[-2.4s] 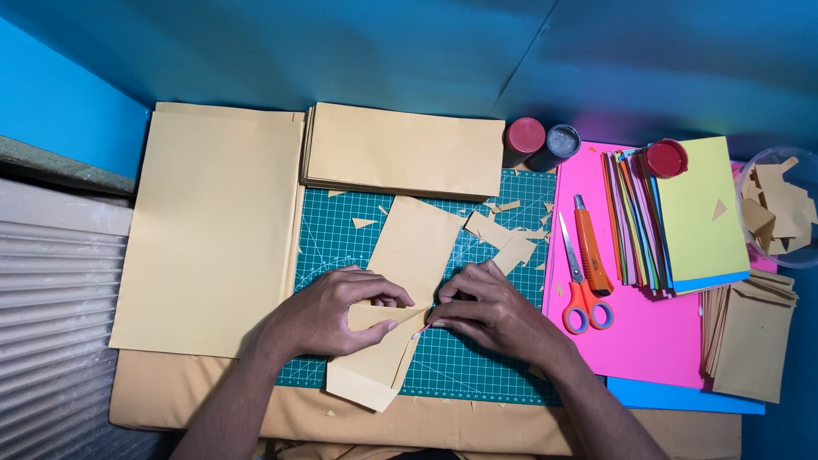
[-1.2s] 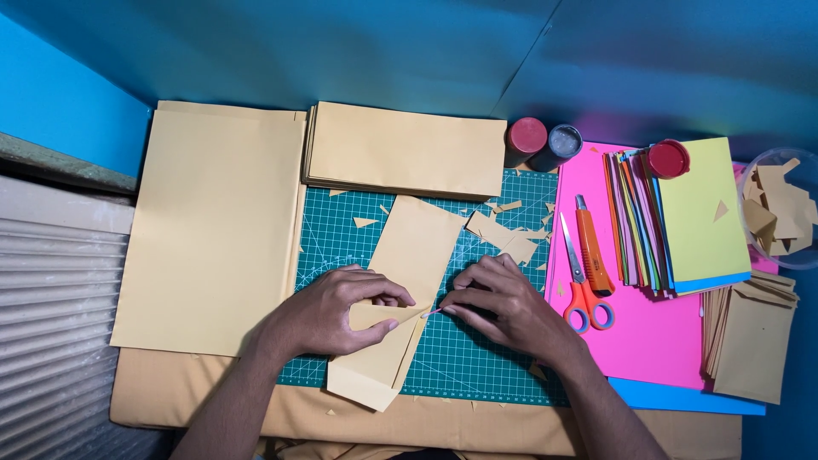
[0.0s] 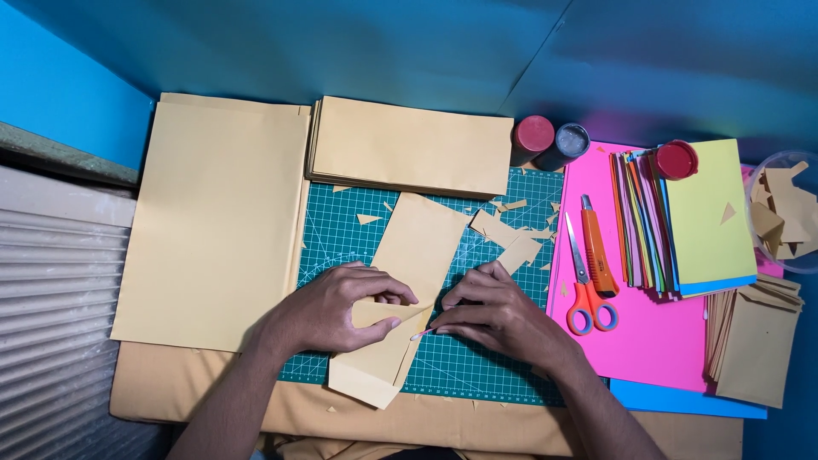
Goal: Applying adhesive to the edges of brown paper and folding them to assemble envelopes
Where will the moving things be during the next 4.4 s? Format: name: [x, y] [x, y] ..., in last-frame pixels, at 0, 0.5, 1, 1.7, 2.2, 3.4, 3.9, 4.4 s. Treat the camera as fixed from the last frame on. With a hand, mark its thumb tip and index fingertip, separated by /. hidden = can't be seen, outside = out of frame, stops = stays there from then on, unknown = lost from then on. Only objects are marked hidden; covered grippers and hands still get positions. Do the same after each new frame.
pink cotton swab glue applicator: [426, 332] [426, 336] [425, 334] [426, 338] [427, 332] [432, 347] [424, 361] [426, 361]
left hand: [398, 325]/[413, 304] [398, 325]/[413, 304] [398, 325]/[413, 304] [398, 324]/[413, 305] [398, 325]/[413, 303] [380, 367]/[406, 339] [388, 359]/[406, 347] [395, 372]/[411, 367]
right hand: [438, 329]/[434, 327] [434, 332]/[433, 332] [433, 332]/[432, 332] [432, 331]/[431, 331] [437, 326]/[436, 326] [443, 346]/[429, 325] [439, 363]/[421, 336] [441, 363]/[428, 345]

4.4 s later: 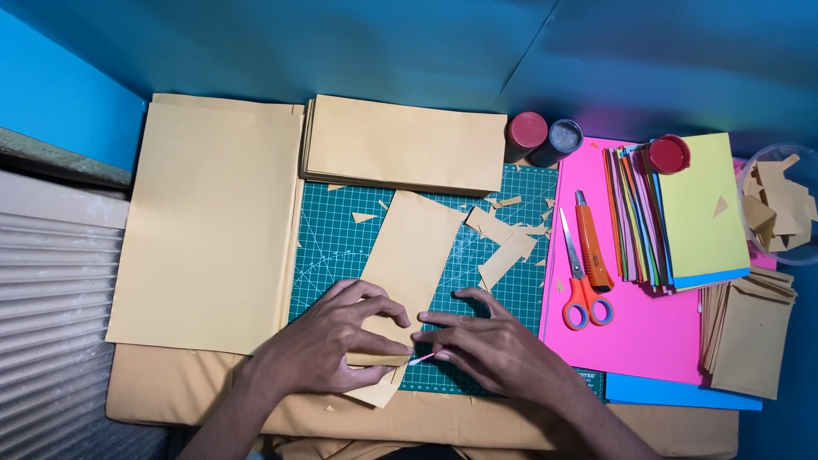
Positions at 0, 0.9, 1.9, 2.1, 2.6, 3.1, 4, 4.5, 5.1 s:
pink cotton swab glue applicator: [422, 358] [417, 347] [416, 358] [417, 355] [415, 363] [410, 377] [409, 373] [412, 368] [421, 349]
left hand: [391, 369]/[407, 364] [393, 350]/[404, 334] stops
right hand: [437, 359]/[424, 342] [431, 356]/[427, 340] [432, 370]/[425, 353] [433, 366]/[429, 353] [429, 369]/[425, 357] [425, 386]/[420, 378] [428, 386]/[422, 375] [434, 381]/[427, 369] [437, 362]/[435, 352]

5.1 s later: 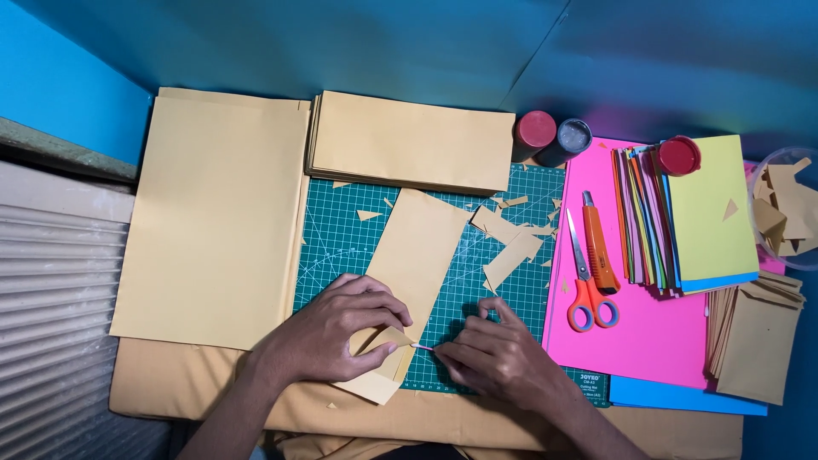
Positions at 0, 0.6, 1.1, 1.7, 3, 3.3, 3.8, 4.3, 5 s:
pink cotton swab glue applicator: [424, 348] [410, 371] [411, 374] [421, 349] [413, 375] [423, 351] [469, 319] [593, 134] [594, 143]
left hand: [396, 350]/[408, 333] [394, 347]/[408, 333] [394, 348]/[408, 332] [394, 350]/[409, 332] [394, 348]/[407, 332] [395, 349]/[409, 331] [401, 377]/[400, 349] [403, 326]/[413, 318] [430, 322]/[424, 299]
right hand: [441, 360]/[438, 351] [427, 383]/[423, 373] [427, 384]/[422, 374] [436, 361]/[432, 351] [425, 380]/[422, 371] [435, 359]/[433, 350] [475, 326]/[472, 317] [606, 136]/[612, 137] [454, 257]/[452, 253]

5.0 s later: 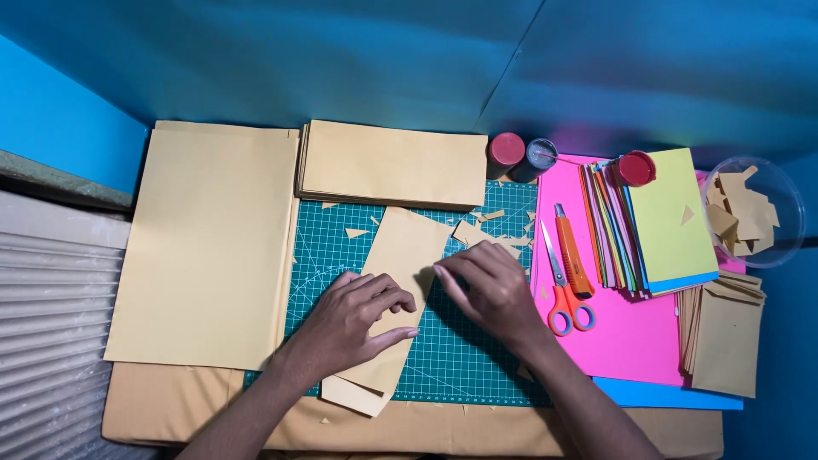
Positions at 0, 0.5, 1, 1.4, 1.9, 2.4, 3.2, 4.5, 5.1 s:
long brown paper envelope: [389, 310] [386, 312] [388, 313] [388, 313] [389, 311] [387, 313] [400, 315] [425, 337] [427, 293]
left hand: [417, 332]/[411, 310] [417, 331]/[409, 310] [415, 375]/[411, 314] [403, 420]/[413, 314] [408, 389]/[410, 316] [393, 265]/[361, 220] [399, 265]/[390, 236] [412, 242]/[414, 239] [420, 241]/[402, 204]
right hand: [437, 269]/[436, 265] [409, 287]/[408, 282] [407, 288]/[408, 281] [406, 295]/[408, 280] [406, 295]/[410, 280] [418, 289]/[413, 286] [459, 246]/[475, 216] [466, 247]/[460, 241] [447, 259]/[439, 264]

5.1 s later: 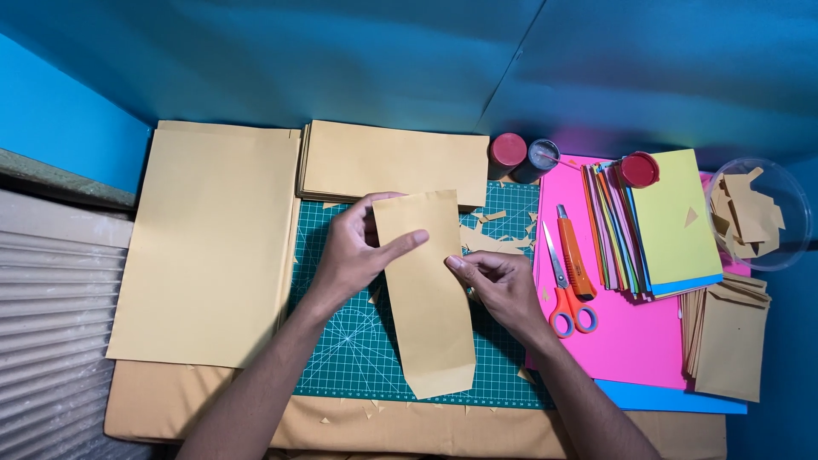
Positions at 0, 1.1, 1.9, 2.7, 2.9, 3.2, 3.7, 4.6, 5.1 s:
long brown paper envelope: [428, 294] [367, 242] [373, 241] [418, 223] [428, 248] [444, 300] [435, 318] [434, 336] [439, 344]
left hand: [422, 242]/[404, 204] [344, 177]/[306, 157] [346, 180]/[305, 154] [352, 203]/[321, 157] [350, 258]/[353, 202] [402, 292]/[408, 249] [424, 252]/[420, 241] [430, 251]/[436, 242] [438, 253]/[445, 255]
right hand: [449, 259]/[441, 264] [437, 294]/[433, 293] [449, 286]/[446, 289] [503, 234]/[509, 221] [515, 228]/[527, 218] [502, 234]/[510, 221] [471, 248]/[479, 228] [475, 256]/[469, 231] [461, 254]/[458, 247]

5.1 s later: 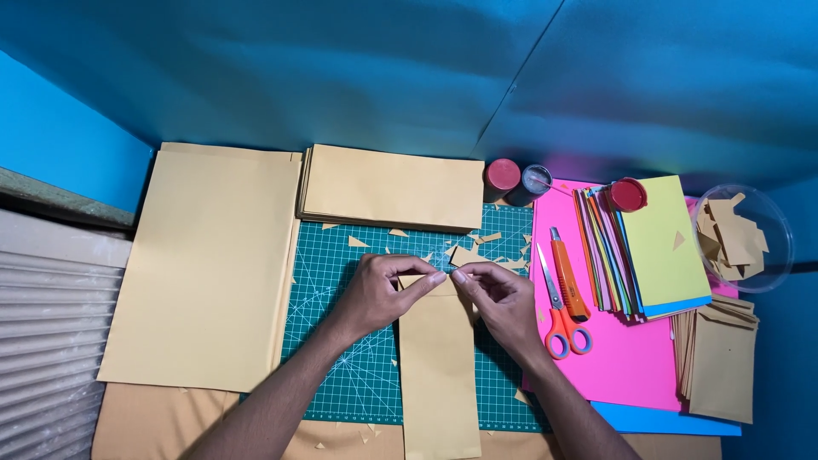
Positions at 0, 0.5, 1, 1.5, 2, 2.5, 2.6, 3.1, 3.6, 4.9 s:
long brown paper envelope: [437, 365] [436, 368] [435, 351] [437, 361] [431, 343] [447, 338] [442, 330] [422, 305] [432, 250] [454, 216]
left hand: [436, 275]/[442, 277] [438, 276]/[444, 276] [419, 259]/[426, 259] [441, 275]/[441, 269] [432, 256]/[435, 254] [424, 249]/[430, 248] [417, 244]/[421, 242] [374, 216]/[383, 208] [406, 238]/[400, 232] [363, 221]/[344, 197]
right hand: [458, 275]/[455, 268] [454, 277]/[448, 277] [476, 264]/[466, 262] [461, 272]/[452, 271] [457, 251]/[448, 248] [477, 249]/[466, 246] [480, 247]/[463, 240] [435, 321]/[429, 291] [459, 274]/[487, 233] [538, 239]/[545, 223]

